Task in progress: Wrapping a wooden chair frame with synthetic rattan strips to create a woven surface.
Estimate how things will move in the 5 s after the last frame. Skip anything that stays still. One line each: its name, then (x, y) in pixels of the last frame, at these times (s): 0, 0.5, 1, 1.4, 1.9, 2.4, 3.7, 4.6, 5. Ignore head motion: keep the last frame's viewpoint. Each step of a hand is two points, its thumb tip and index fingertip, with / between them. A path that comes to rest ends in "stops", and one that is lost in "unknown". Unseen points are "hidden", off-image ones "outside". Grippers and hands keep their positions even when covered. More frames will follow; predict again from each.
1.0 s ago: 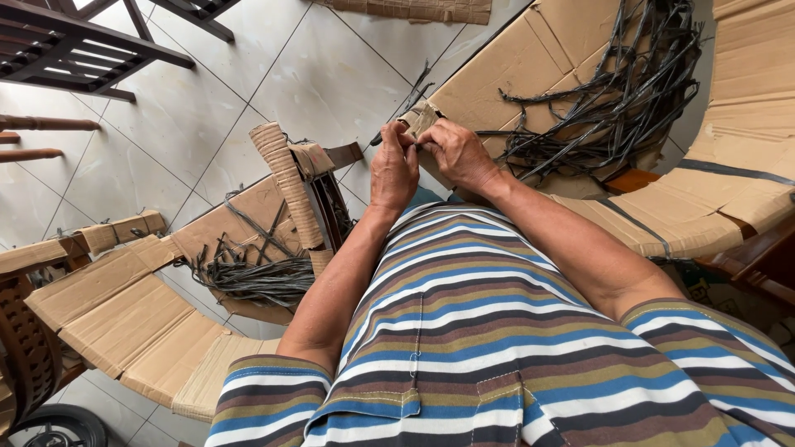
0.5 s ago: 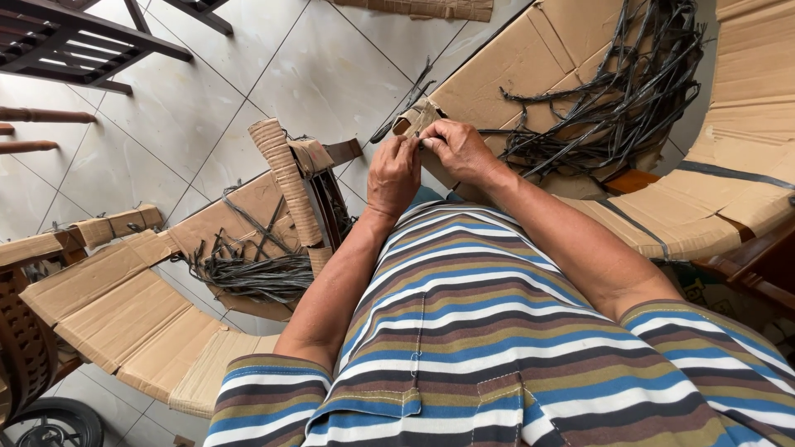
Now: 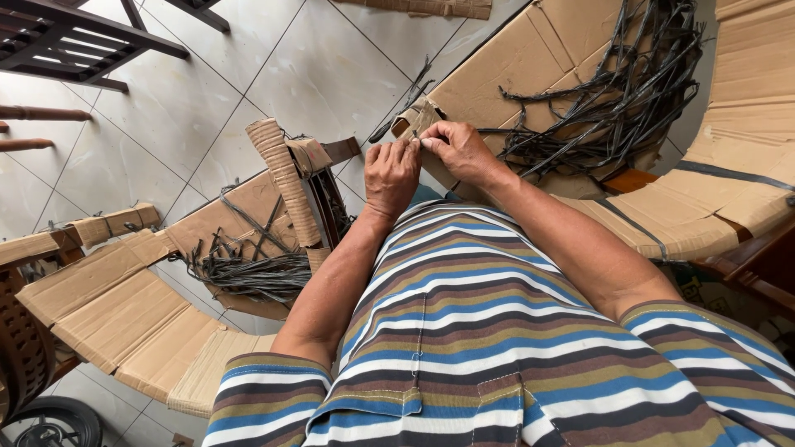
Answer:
black plastic tying strip: (417, 138) (420, 142) (422, 147) (423, 147) (425, 145) (424, 146) (430, 151) (433, 153) (442, 141)
left hand: (418, 145)/(416, 143) (418, 147)/(416, 149) (413, 152)/(413, 153) (412, 152)/(411, 156) (418, 152)/(423, 139) (422, 161)/(417, 150) stops
right hand: (423, 140)/(421, 143) (429, 142)/(429, 143) (433, 141)/(433, 143) (435, 143)/(437, 145) (436, 146)/(436, 146) (435, 146)/(435, 146) (445, 148)/(446, 153) (447, 146)/(447, 153) (476, 133)/(481, 122)

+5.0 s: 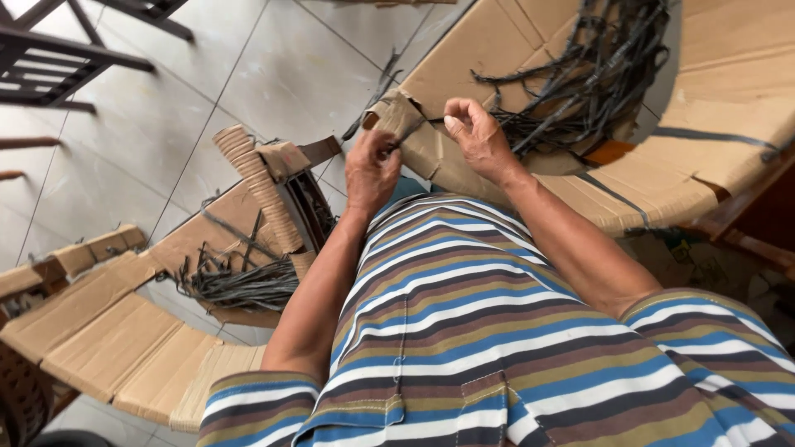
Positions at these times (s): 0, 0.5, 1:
left hand: (398, 152)/(391, 133) (411, 169)/(417, 156) (492, 191)/(485, 179)
right hand: (446, 120)/(450, 108) (468, 177)/(472, 167) (501, 211)/(499, 188)

